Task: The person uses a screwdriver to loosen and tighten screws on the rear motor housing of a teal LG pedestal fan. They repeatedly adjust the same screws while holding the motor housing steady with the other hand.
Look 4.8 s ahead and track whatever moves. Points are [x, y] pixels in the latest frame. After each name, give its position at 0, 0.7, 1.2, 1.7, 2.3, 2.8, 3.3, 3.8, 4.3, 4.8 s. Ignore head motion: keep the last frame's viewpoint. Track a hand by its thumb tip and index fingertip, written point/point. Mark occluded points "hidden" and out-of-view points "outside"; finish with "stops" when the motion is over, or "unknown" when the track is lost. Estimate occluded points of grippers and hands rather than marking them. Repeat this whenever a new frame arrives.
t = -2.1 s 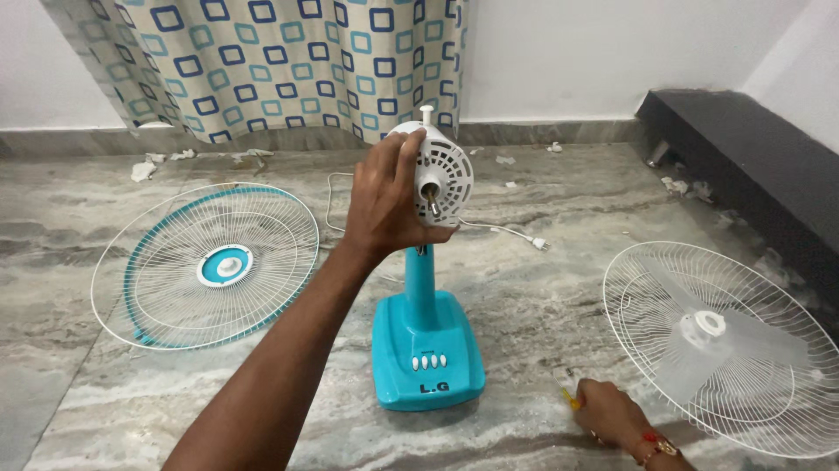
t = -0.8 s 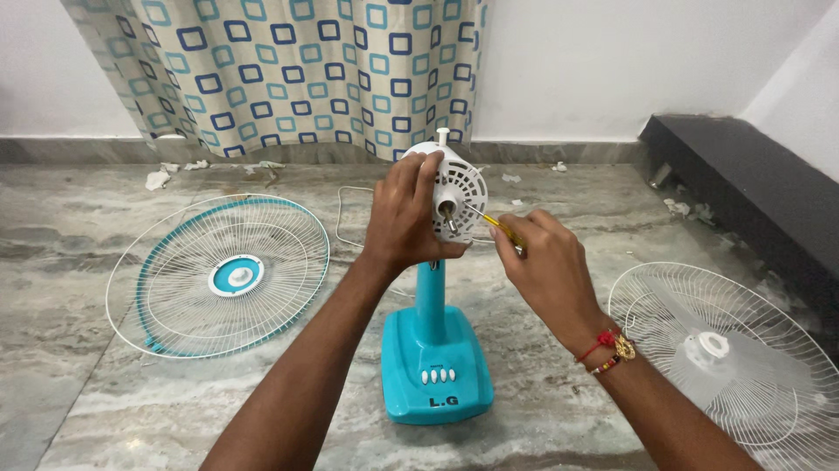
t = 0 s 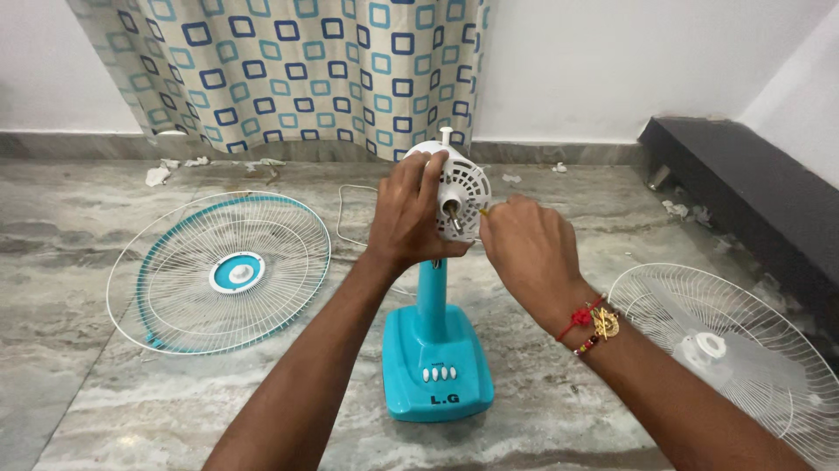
yellow-handled screwdriver: [485, 212] [495, 229] [492, 222] [488, 221] [485, 222] [492, 220] [486, 220] [490, 220] [482, 219] [529, 282]
right hand: [484, 220]/[505, 233] [482, 227]/[497, 220] [483, 220]/[496, 227] [481, 225]/[491, 227] [482, 213]/[488, 232] [492, 218]/[501, 221] [484, 216]/[489, 230] [490, 217]/[499, 228] [483, 211]/[491, 233] [531, 288]/[526, 301]

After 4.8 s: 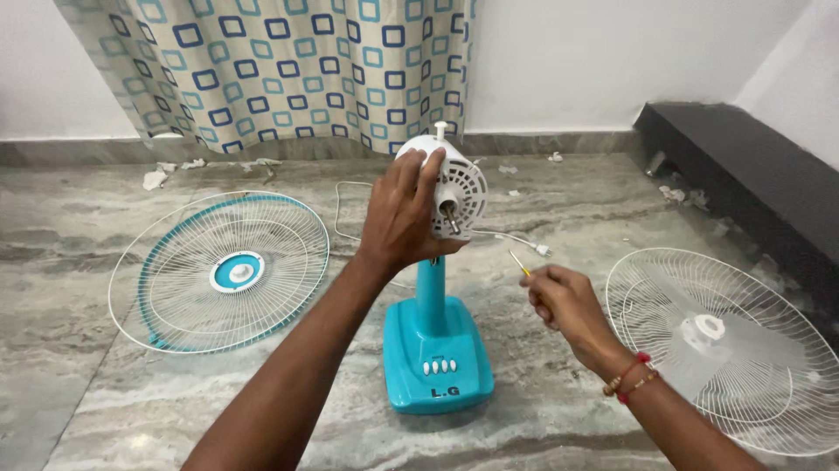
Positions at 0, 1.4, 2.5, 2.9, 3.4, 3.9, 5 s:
yellow-handled screwdriver: [527, 273] [570, 420] [570, 420] [570, 420] [570, 420] hidden hidden
small metal screw: hidden hidden hidden hidden [522, 275] [465, 239] [459, 221]
left hand: [461, 247]/[439, 149] [441, 255]/[458, 151] [440, 260]/[449, 150] [439, 254]/[447, 150] [438, 251]/[444, 153] [437, 250]/[441, 151] [443, 246]/[439, 149]
right hand: [529, 280]/[524, 293] [581, 384]/[583, 371] [579, 386]/[583, 381] [590, 377]/[591, 372] [527, 284]/[522, 271] [471, 244]/[471, 236] [461, 227]/[462, 221]

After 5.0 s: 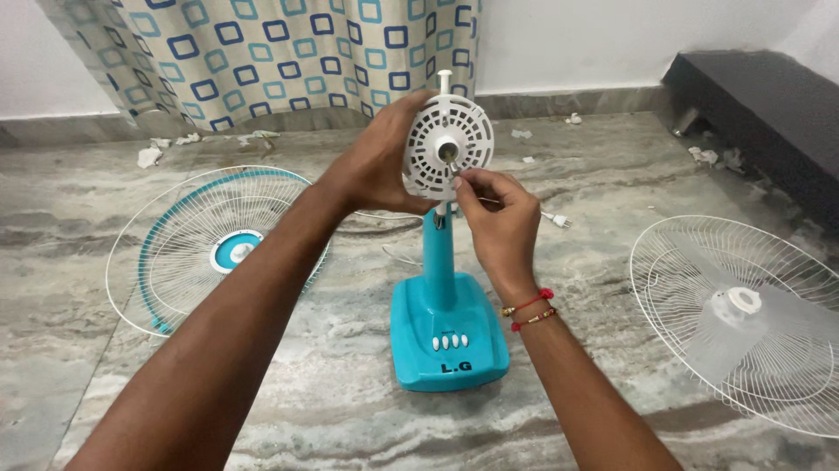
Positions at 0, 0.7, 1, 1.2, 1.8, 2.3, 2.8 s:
left hand: [440, 207]/[431, 92] [432, 209]/[436, 89] [431, 214]/[434, 90] [427, 213]/[432, 89] stops
right hand: [458, 183]/[460, 177] [425, 244]/[429, 232] [419, 245]/[423, 237] [435, 239]/[439, 229] [450, 185]/[454, 176] stops

